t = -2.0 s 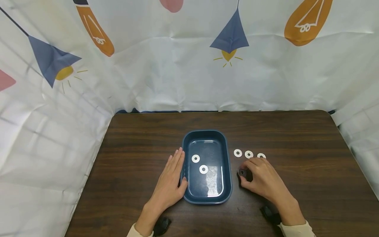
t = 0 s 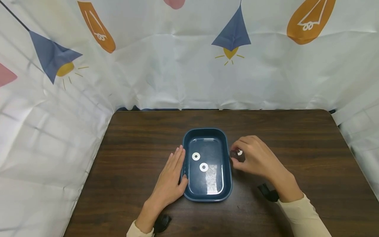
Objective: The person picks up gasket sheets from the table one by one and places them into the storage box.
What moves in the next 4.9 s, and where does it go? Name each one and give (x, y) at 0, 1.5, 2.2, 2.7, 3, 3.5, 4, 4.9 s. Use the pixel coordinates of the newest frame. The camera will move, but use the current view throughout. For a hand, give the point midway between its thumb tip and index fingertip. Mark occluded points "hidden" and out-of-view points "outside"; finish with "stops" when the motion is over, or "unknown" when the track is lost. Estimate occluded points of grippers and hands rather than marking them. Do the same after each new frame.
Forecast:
white ring gasket: (233, 155) (215, 150) (210, 149) (204, 156) stops
right hand: (228, 157) (211, 152) (206, 152) (201, 149) (204, 149) (217, 145) (229, 148) (244, 160)

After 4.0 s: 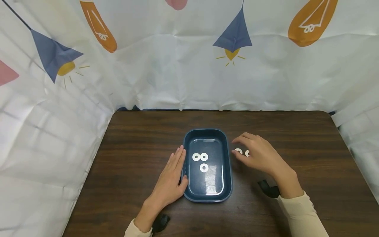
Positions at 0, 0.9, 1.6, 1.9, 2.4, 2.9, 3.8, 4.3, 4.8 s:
right hand: (229, 149) (244, 161) (251, 166) (255, 169) stops

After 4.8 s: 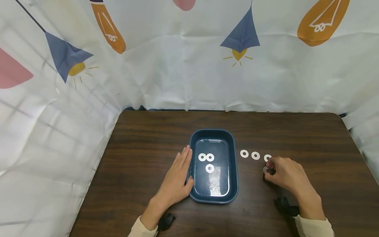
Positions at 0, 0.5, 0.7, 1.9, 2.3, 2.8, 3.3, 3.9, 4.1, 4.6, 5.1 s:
white ring gasket: (266, 170) (264, 169) (262, 168) (256, 167) (253, 165) (247, 160) (239, 157) (230, 155) (227, 154) (219, 151) (211, 155)
right hand: (263, 173) (261, 172) (259, 171) (252, 170) (249, 167) (242, 162) (232, 159) (224, 158) (221, 157) (213, 154) (207, 149)

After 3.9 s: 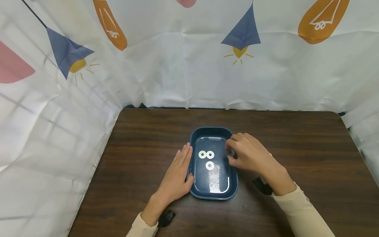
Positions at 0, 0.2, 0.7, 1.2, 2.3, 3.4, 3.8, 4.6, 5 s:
white ring gasket: (230, 152) (227, 151) (220, 148) (212, 152) (212, 148) stops
right hand: (224, 155) (221, 154) (213, 151) (207, 147) (219, 147) (239, 146) (237, 149) (240, 153) (240, 152)

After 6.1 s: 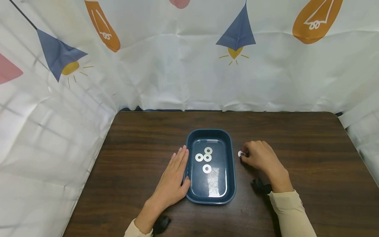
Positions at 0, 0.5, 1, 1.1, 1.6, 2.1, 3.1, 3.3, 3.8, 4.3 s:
white ring gasket: (242, 154) (240, 154) (240, 154) (239, 154) (239, 154) (240, 155) (248, 158) stops
right hand: (238, 156) (238, 156) (237, 156) (238, 156) (237, 156) (237, 157) (245, 160) stops

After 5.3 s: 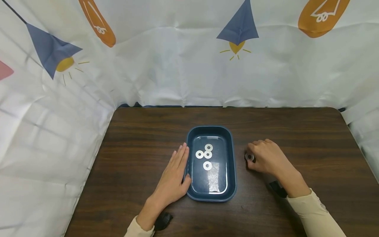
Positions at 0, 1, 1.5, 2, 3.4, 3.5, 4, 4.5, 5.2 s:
white ring gasket: (249, 157) (246, 157) (242, 156) (232, 155) (215, 155) (214, 155) (208, 155) (199, 157) (197, 161)
right hand: (247, 158) (243, 158) (239, 158) (229, 157) (209, 157) (209, 157) (201, 159) (193, 161) (203, 153)

